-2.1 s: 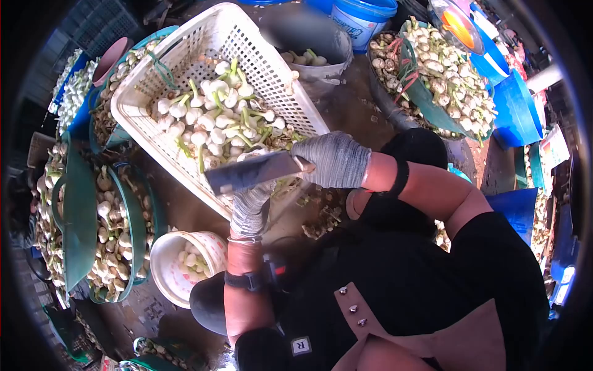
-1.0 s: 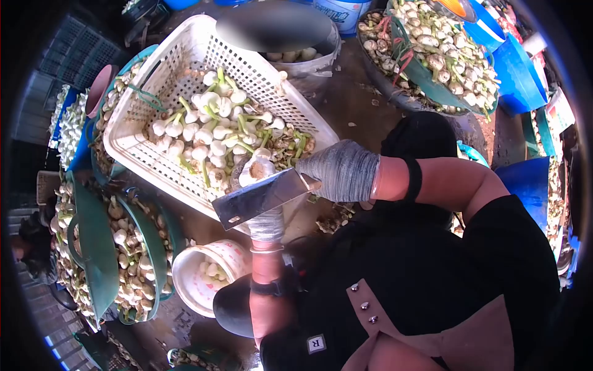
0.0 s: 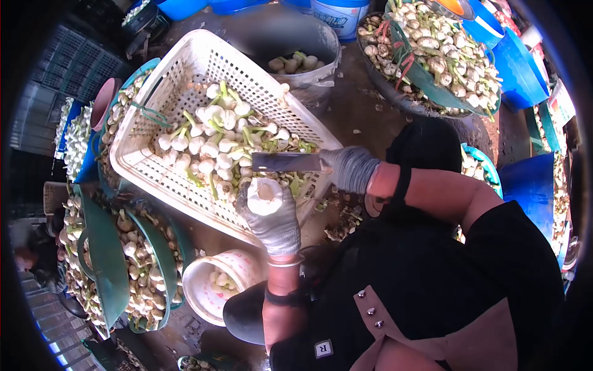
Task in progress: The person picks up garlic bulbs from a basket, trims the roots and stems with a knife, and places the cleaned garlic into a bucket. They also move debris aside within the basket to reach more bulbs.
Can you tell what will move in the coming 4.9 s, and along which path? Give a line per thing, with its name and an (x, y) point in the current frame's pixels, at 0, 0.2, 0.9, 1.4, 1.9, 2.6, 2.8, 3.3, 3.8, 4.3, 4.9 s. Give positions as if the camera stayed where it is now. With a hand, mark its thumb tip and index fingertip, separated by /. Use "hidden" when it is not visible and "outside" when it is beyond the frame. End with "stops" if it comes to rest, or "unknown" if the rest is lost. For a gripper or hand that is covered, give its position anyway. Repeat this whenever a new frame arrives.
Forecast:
cleaver knife with wooden handle: (291, 162) (289, 136) (328, 57) (281, 130) (278, 176) (296, 130) (293, 126) (284, 141) (279, 217) (292, 220) (267, 130)
white garlic bulb: (265, 196) (278, 186) hidden hidden hidden hidden hidden hidden hidden hidden hidden
white garlic bulb: hidden hidden (267, 166) (272, 180) (278, 201) (276, 184) (274, 189) (268, 184) (271, 189) (281, 196) (269, 194)
left hand: (283, 185)/(253, 178) (306, 183)/(265, 168) (237, 156)/(224, 151) (282, 164)/(270, 162) (281, 194)/(281, 187) (233, 204)/(239, 189) (257, 192)/(253, 188) (290, 179)/(268, 167) (293, 210)/(279, 194) (307, 213)/(300, 196) (291, 198)/(278, 185)
right hand: (324, 182)/(320, 173) (307, 171)/(310, 174) (320, 87)/(318, 95) (309, 154)/(314, 146) (313, 183)/(311, 170) (294, 165)/(297, 169) (292, 174)/(297, 175) (290, 181)/(292, 184) (319, 193)/(314, 185) (326, 191)/(320, 183) (300, 157)/(303, 145)

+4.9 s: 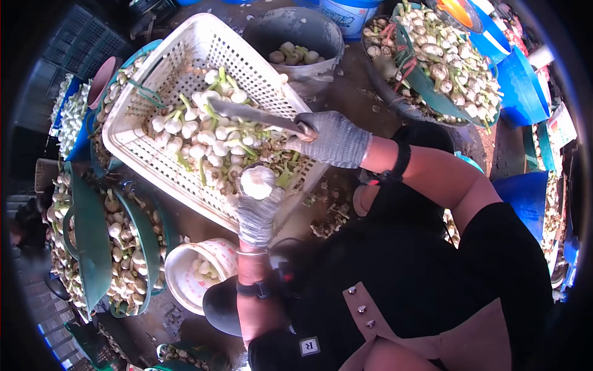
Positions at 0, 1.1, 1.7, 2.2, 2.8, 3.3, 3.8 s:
cleaver knife with wooden handle: (261, 117) (318, 39) (284, 151) (278, 120) (259, 206) (264, 161) (253, 204)
large white garlic bulb: hidden (228, 107) (252, 197) (252, 180) (255, 177) (251, 195) (247, 180)
left hand: (279, 188)/(267, 174) (211, 102)/(206, 104) (265, 195)/(267, 185) (253, 206)/(235, 172) (265, 197)/(263, 182) (264, 195)/(262, 190) (268, 198)/(257, 185)
right hand: (292, 146)/(296, 136) (317, 84)/(318, 81) (308, 165)/(313, 159) (276, 154)/(284, 165) (303, 188)/(298, 177) (308, 154)/(306, 148) (292, 189)/(291, 176)

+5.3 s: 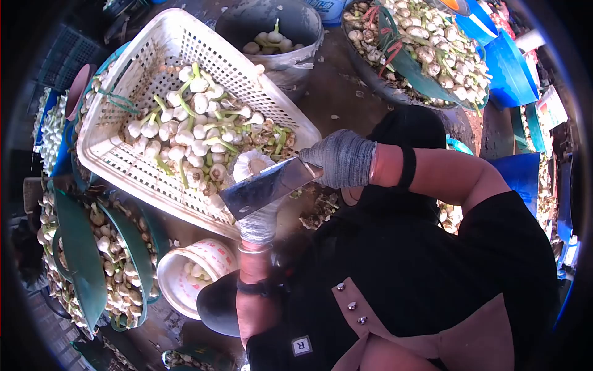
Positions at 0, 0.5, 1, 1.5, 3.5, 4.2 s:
cleaver knife with wooden handle: (269, 186) (277, 150) (279, 56) (286, 37) (241, 213) (262, 113)
large white garlic bulb: (253, 169) (243, 188) (281, 110) hidden hidden hidden
white garlic bulb: hidden hidden hidden hidden (229, 181) (245, 209)
left hand: (289, 180)/(264, 155) (265, 184)/(235, 172) (282, 173)/(232, 141) (186, 130)/(173, 131) (246, 198)/(234, 186) (272, 200)/(257, 194)
right hand: (313, 174)/(309, 165) (314, 168)/(313, 158) (287, 81)/(277, 105) (278, 78)/(273, 89) (287, 189)/(286, 175) (297, 125)/(300, 116)

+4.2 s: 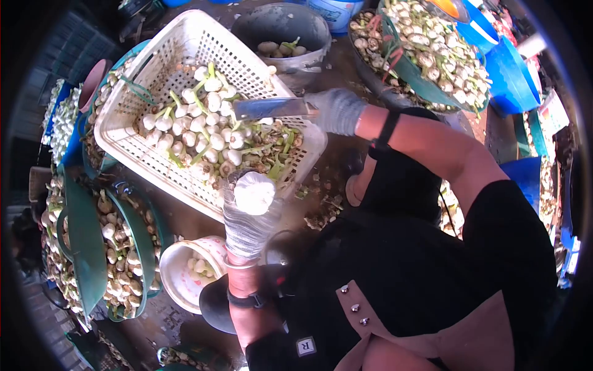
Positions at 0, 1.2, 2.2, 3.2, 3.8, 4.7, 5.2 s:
cleaver knife with wooden handle: (273, 109) (241, 99) (268, 117) (278, 115) (311, 21) (256, 119) (258, 129)
white garlic bulb: hidden (221, 130) (245, 189) (260, 169) hidden hidden hidden
white garlic bulb: hidden hidden hidden hidden hidden (262, 174) (240, 172)
left hand: (280, 185)/(265, 180) (234, 137)/(224, 128) (270, 187)/(250, 173) (269, 163)/(262, 154) (243, 137)/(239, 125) (259, 165)/(262, 157) (259, 174)/(242, 155)
right hand: (305, 121)/(308, 112) (272, 122)/(277, 112) (292, 142)/(298, 134) (297, 151)/(307, 145) (298, 57)/(295, 46) (282, 153)/(294, 144) (269, 158)/(278, 156)

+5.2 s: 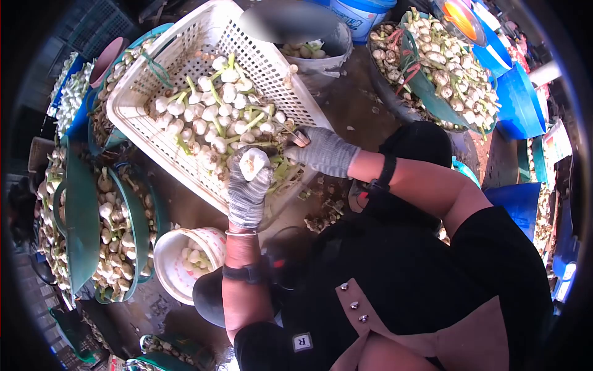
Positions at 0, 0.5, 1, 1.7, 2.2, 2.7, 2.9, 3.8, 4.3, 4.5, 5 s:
cleaver knife with wooden handle: (276, 124) (274, 186) (281, 111) (295, 78) (265, 133) (261, 124) (262, 105) (270, 194) (287, 91) (288, 88) (286, 81)
white garlic bulb: (254, 164) (264, 163) (180, 223) hidden hidden hidden hidden hidden hidden hidden hidden
white garlic bulb: hidden hidden hidden hidden (251, 163) (261, 189) (259, 178) (256, 174) hidden hidden hidden
left hand: (273, 169)/(257, 148) (270, 185)/(270, 168) (207, 219)/(176, 207) (251, 130)/(243, 120) (253, 156)/(249, 138) (273, 178)/(272, 172) (275, 187)/(255, 154) (265, 188)/(267, 169) (172, 231)/(159, 222) (222, 161)/(220, 154) (266, 131)/(249, 130)
right hand: (284, 154)/(292, 153) (320, 170)/(314, 158) (307, 137)/(311, 132) (302, 111)/(298, 118) (296, 152)/(297, 139) (292, 163)/(303, 151) (263, 152)/(283, 159) (310, 172)/(303, 163) (306, 124)/(313, 121) (293, 121)/(298, 118) (305, 111)/(306, 112)

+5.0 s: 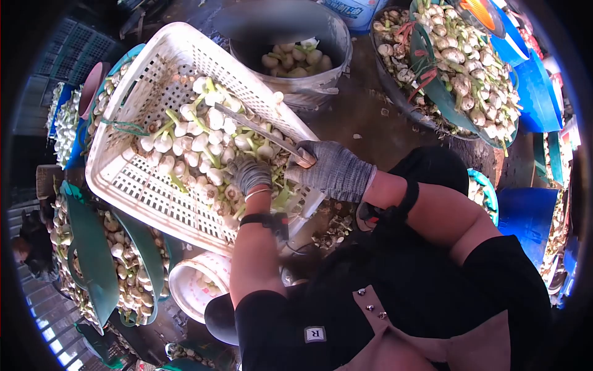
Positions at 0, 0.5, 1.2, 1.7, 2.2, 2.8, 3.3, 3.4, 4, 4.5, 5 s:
cleaver knife with wooden handle: (263, 133) (253, 161) (269, 244) (252, 203) (244, 189) (294, 199) (250, 214) (239, 214) (239, 235) (264, 261) (264, 198)
small white garlic bulb: hidden (252, 215) (257, 240) (260, 245) (255, 239) (241, 230) (249, 235) (248, 237) (257, 235) (257, 218) (243, 238)
left hand: (262, 158)/(244, 155) (265, 209)/(261, 199) (272, 234)/(258, 220) (277, 240)/(250, 223) (272, 247)/(273, 229) (259, 233)/(229, 219) (267, 240)/(248, 217) (267, 243)/(249, 220) (274, 242)/(267, 222) (278, 229)/(265, 212) (265, 237)/(236, 224)
right hand: (290, 175)/(293, 168) (271, 212)/(276, 191) (308, 254)/(320, 235) (261, 246)/(272, 232) (278, 235)/(277, 220) (309, 235)/(324, 232) (270, 253)/(277, 236) (273, 256)/(280, 235) (285, 250)/(293, 234) (305, 252)/(305, 240) (307, 219)/(311, 206)

